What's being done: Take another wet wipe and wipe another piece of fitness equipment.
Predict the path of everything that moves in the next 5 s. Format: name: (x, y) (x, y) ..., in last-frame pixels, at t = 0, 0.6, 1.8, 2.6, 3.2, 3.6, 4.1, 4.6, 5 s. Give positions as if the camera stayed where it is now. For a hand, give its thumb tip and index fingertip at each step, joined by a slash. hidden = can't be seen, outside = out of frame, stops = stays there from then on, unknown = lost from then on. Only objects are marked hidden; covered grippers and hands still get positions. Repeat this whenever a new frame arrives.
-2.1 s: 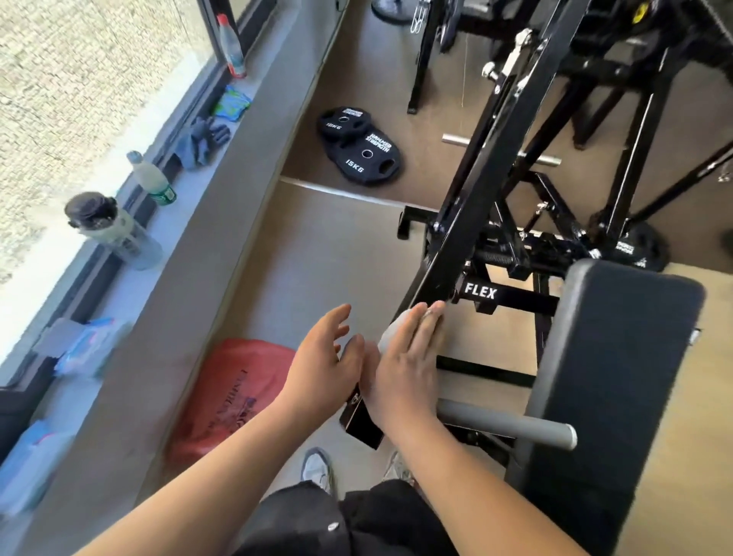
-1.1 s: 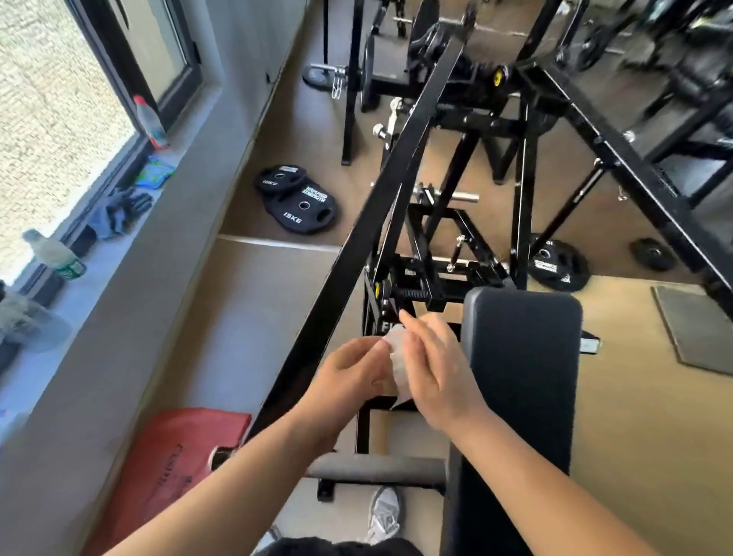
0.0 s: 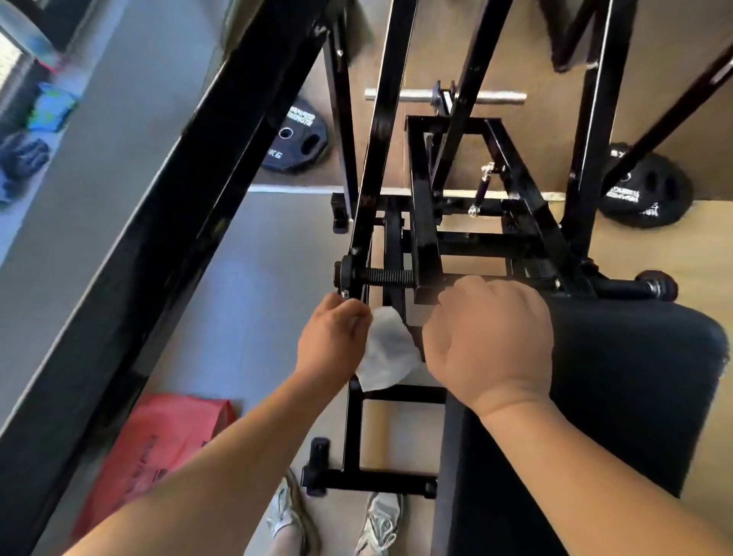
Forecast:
white wet wipe: (386, 349) (369, 348) (374, 331) (421, 340) (378, 338) (396, 338) (371, 327) (304, 431) hidden
left hand: (363, 319)/(369, 320) (343, 328)/(359, 332) (408, 347)/(407, 309) (418, 341)/(411, 339) (370, 357)/(376, 315) (395, 348)/(392, 315) (383, 336)/(387, 334) (275, 387)/(297, 429) unknown
right hand: (448, 302)/(456, 315) (449, 303)/(455, 311) (455, 303)/(461, 315) (453, 304)/(460, 314) (456, 305)/(462, 316) (456, 304)/(463, 315) (457, 305)/(464, 314) (396, 312)/(405, 317) unknown

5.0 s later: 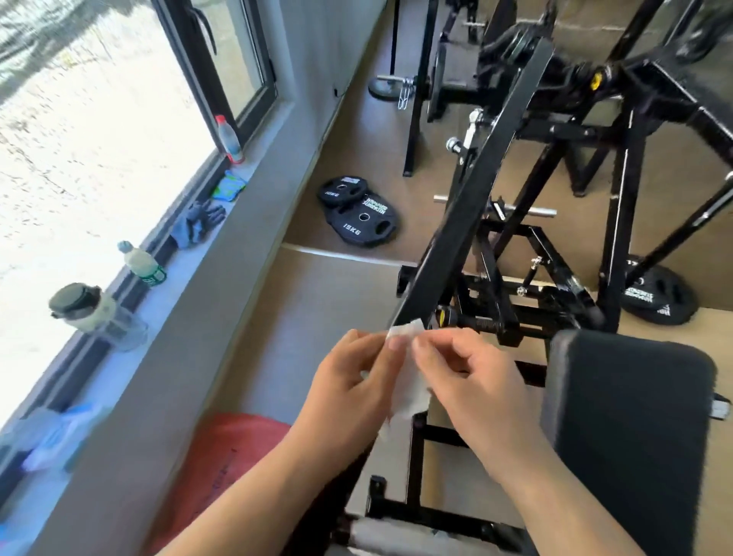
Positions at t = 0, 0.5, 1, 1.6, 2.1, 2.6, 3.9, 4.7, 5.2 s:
white wet wipe: (408, 367) (176, 394) (161, 527) (245, 441) (334, 444) (367, 476) (399, 509) (431, 522) (421, 512)
left hand: (401, 334)/(415, 358) (170, 410)/(181, 358) (171, 481)/(167, 489) (241, 416)/(238, 425) (328, 422)/(324, 429) (356, 455)/(355, 461) (370, 482)/(375, 478) (420, 499)/(426, 488) (405, 482)/(414, 474)
right hand: (417, 339)/(409, 341) (171, 399)/(170, 406) (184, 512)/(191, 524) (241, 452)/(242, 448) (340, 445)/(342, 447) (382, 486)/(381, 475) (385, 501)/(399, 482) (407, 507)/(422, 492) (410, 499)/(423, 484)

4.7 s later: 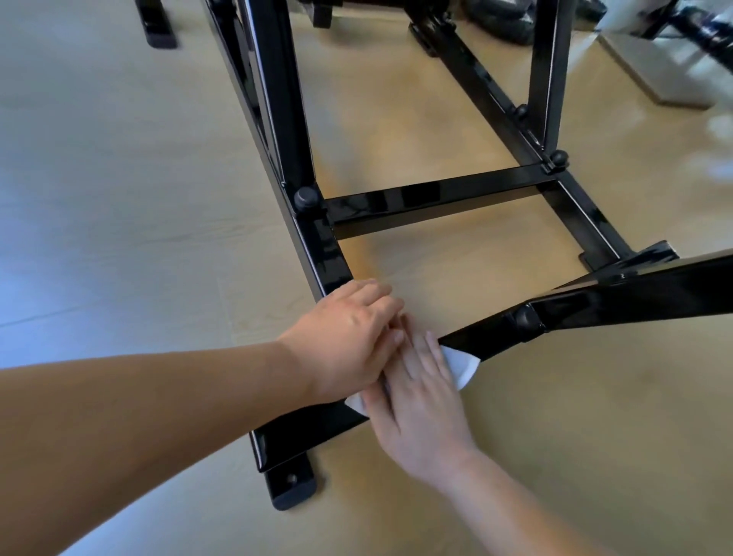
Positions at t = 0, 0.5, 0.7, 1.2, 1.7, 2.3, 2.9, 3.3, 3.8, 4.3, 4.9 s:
white wet wipe: (441, 369) (411, 363) (488, 329) (512, 303) (500, 319) (356, 401) (304, 412) (396, 367) (445, 356) (483, 330) (449, 348)
left hand: (398, 331)/(392, 311) (340, 322)/(350, 298) (339, 325)/(353, 299) (361, 326)/(365, 304) (360, 328)/(368, 302) (267, 349)/(298, 313) (228, 355)/(270, 311) (307, 357)/(326, 313) (409, 359)/(406, 312) (413, 338)/(434, 289) (399, 343)/(411, 283)
right hand: (370, 377)/(385, 328) (372, 349)/(378, 312) (427, 309)/(441, 285) (444, 303)/(461, 335) (425, 321)/(430, 348) (255, 458)/(294, 385) (251, 448)/(263, 384) (394, 382)/(423, 338) (426, 363)/(484, 356) (468, 346)/(529, 335) (440, 341)/(494, 355)

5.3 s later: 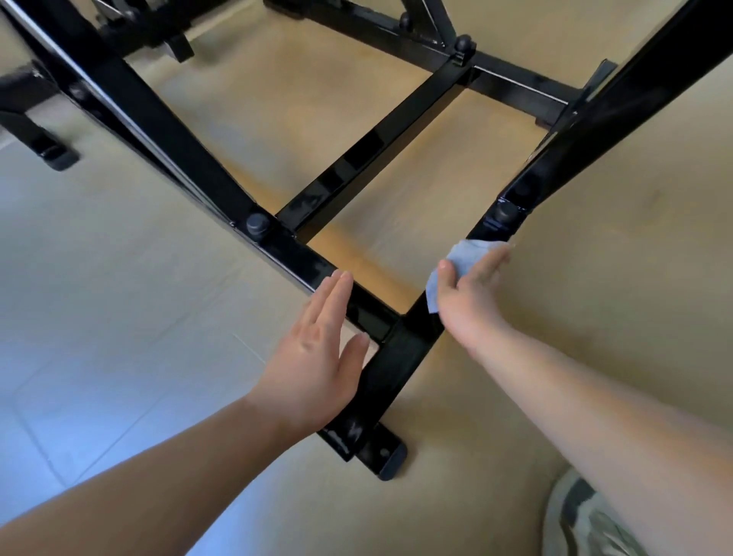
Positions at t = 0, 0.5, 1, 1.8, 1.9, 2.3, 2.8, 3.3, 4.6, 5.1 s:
white wet wipe: (462, 266) (385, 367) (333, 321) (312, 276) (301, 272) (301, 265) (282, 192) (351, 163) (402, 110) (371, 160)
left hand: (361, 332)/(345, 268) (299, 368)/(287, 305) (280, 342)/(260, 284) (267, 287)/(248, 235) (263, 294)/(247, 242) (244, 277)/(230, 223) (245, 217)/(256, 208) (292, 190)/(289, 191) (308, 194)/(286, 195) (309, 187)/(289, 188)
right hand: (443, 262)/(502, 248) (349, 376)/(431, 329) (327, 359)/(340, 305) (318, 299)/(321, 256) (301, 284)/(309, 240) (303, 280)/(301, 255) (290, 193)/(286, 170) (351, 156)/(351, 130) (397, 108)/(418, 87) (362, 149)/(405, 144)

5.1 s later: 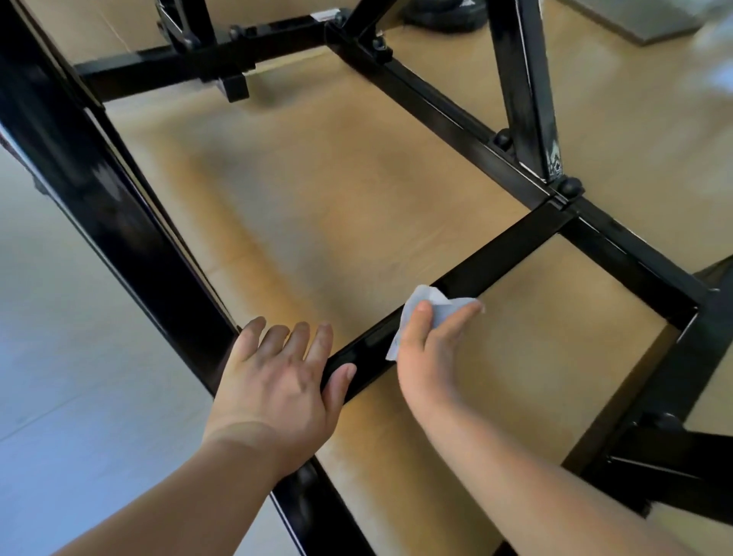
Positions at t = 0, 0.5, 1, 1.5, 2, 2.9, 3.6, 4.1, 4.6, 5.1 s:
white wet wipe: (429, 315) (438, 304) (457, 294) (496, 260) (512, 239) (315, 385) (129, 244) (139, 252) (35, 167) (59, 157)
left hand: (342, 363)/(314, 335) (338, 363)/(314, 334) (324, 361)/(314, 327) (315, 360)/(313, 318) (318, 359)/(314, 318) (183, 460)/(219, 390) (43, 402)/(35, 313) outside outside outside
right hand: (423, 303)/(478, 304) (430, 295)/(487, 296) (444, 285)/(494, 296) (500, 254)/(523, 256) (508, 227)/(558, 239) (329, 382)/(321, 372) (113, 271)/(175, 199) (122, 285)/(179, 209) (55, 239)/(33, 135) (74, 223)/(62, 122)

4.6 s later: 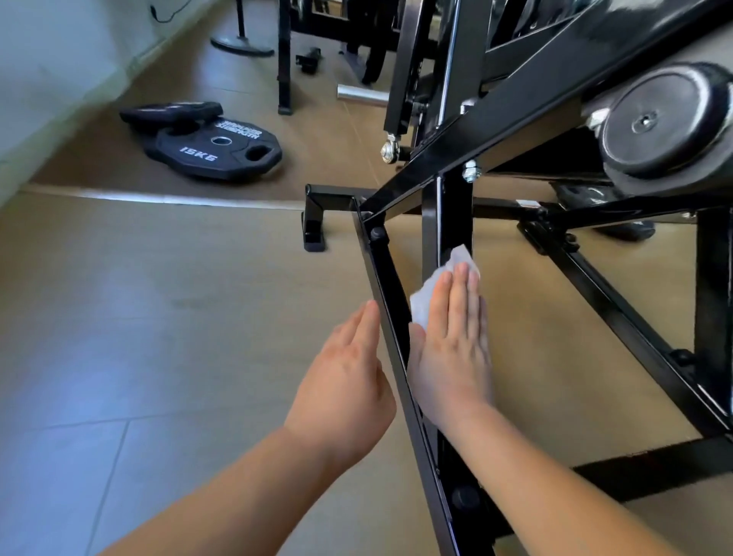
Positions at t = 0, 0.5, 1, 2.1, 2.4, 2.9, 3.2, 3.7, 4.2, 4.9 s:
white wet wipe: (440, 287) (447, 283) (439, 314) (450, 258) (435, 265) (443, 315) (449, 319) (432, 403) (430, 435) (402, 474)
left hand: (367, 353)/(371, 288) (390, 362)/(391, 309) (398, 415)/(417, 367) (453, 285)/(433, 245) (442, 298)/(427, 255) (433, 312)/(446, 343) (452, 324)/(426, 298) (463, 417)/(422, 374) (455, 455)/(425, 408) (403, 499)/(407, 503)
right hand: (420, 322)/(452, 274) (428, 316)/(462, 270) (426, 332)/(473, 288) (491, 309)/(478, 292) (498, 332)/(491, 311) (505, 357)/(496, 338) (505, 360)/(491, 343) (512, 396)/(489, 378) (509, 411)/(489, 375) (469, 440)/(472, 408)

